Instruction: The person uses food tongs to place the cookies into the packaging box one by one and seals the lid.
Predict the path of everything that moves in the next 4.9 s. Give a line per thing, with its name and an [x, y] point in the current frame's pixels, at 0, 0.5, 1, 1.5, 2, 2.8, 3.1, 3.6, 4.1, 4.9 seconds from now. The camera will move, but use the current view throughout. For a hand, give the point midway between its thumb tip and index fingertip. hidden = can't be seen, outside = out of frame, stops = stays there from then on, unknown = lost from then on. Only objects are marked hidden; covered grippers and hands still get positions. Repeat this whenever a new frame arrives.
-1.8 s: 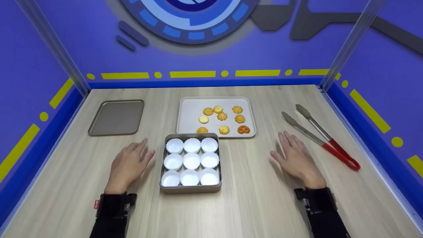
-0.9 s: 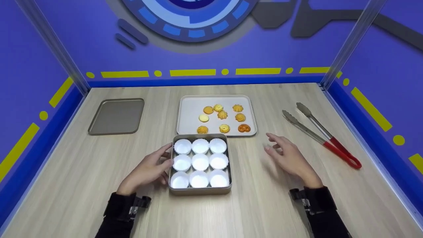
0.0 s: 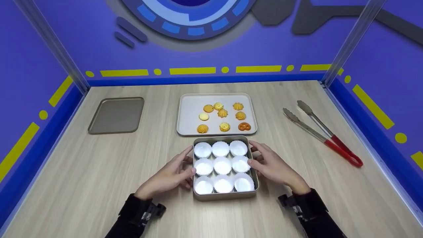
red-handled metal tongs: [324, 134] [324, 134] [324, 134] [324, 134] [323, 132] [287, 115] [281, 128] stops
right hand: [250, 153] [252, 155] [252, 154] [302, 126] [326, 135] [290, 120] [279, 132] [281, 137] [279, 136] [278, 135]

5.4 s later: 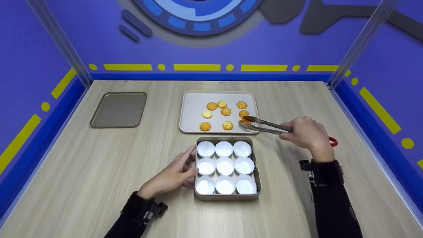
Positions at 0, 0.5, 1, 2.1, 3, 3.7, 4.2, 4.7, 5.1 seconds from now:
red-handled metal tongs: [286, 130] [288, 127] [272, 136] [253, 145] [260, 141] [282, 124] stops
brown pretzel-shaped cookie: [245, 122] [243, 118] [215, 134] [206, 148] stops
right hand: [281, 135] [282, 131] [266, 140] [250, 148] [256, 145] [279, 129] [276, 131] stops

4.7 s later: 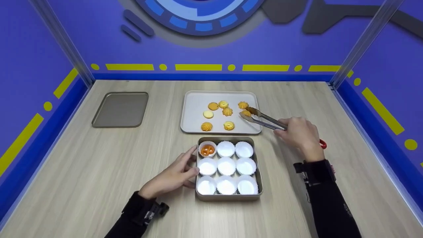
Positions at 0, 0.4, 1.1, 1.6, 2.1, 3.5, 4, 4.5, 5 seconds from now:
red-handled metal tongs: [281, 127] [281, 126] [284, 125] [286, 134] [281, 143] [281, 142] [287, 121] [276, 123] [274, 125]
golden ridged round cookie: [246, 114] [246, 113] [242, 112] [231, 125] [227, 144] [225, 151] stops
right hand: [277, 131] [278, 131] [279, 128] [279, 138] [273, 148] [274, 147] [285, 120] [274, 128] [272, 131]

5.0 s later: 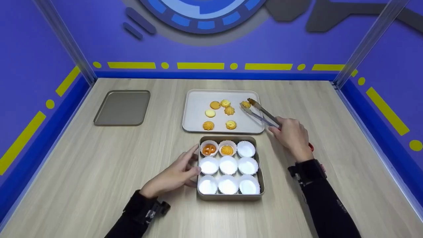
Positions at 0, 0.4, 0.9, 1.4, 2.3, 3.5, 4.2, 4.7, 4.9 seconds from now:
red-handled metal tongs: [277, 124] [279, 125] [279, 124] [280, 125] [280, 125] [282, 123] [303, 146] [305, 154] [303, 152]
golden star-shaped cookie: [246, 105] [246, 108] [247, 107] [247, 108] [248, 109] [247, 104] [246, 128] [248, 146] [247, 146]
right hand: [275, 130] [276, 128] [276, 129] [277, 129] [276, 128] [279, 127] [296, 148] [295, 158] [293, 157]

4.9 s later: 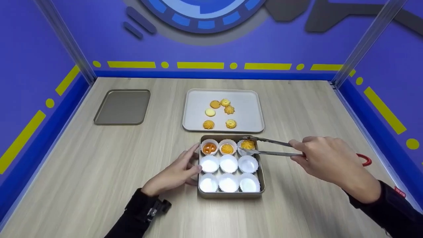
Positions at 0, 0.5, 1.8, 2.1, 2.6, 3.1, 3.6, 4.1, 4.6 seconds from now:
red-handled metal tongs: [303, 151] [297, 150] [295, 153] [292, 152] [289, 153] [302, 144] [279, 129] [272, 131] [273, 128]
right hand: [293, 155] [289, 154] [287, 156] [287, 156] [288, 155] [290, 148] [276, 135] [268, 137] [270, 135]

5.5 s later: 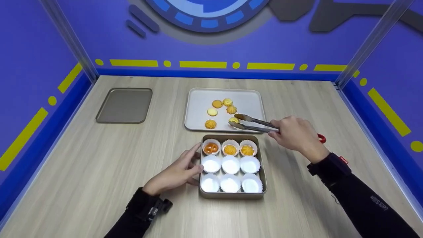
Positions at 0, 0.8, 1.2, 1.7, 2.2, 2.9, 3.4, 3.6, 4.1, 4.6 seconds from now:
red-handled metal tongs: [276, 129] [280, 137] [269, 156] [264, 159] [263, 160] [281, 125] [270, 121] [268, 123] stops
pale yellow swirl cookie: [234, 121] [224, 128] [213, 156] [210, 162] [210, 163] stops
right hand: [275, 135] [272, 141] [264, 159] [259, 163] [259, 163] [273, 128] [267, 127] [264, 127] stops

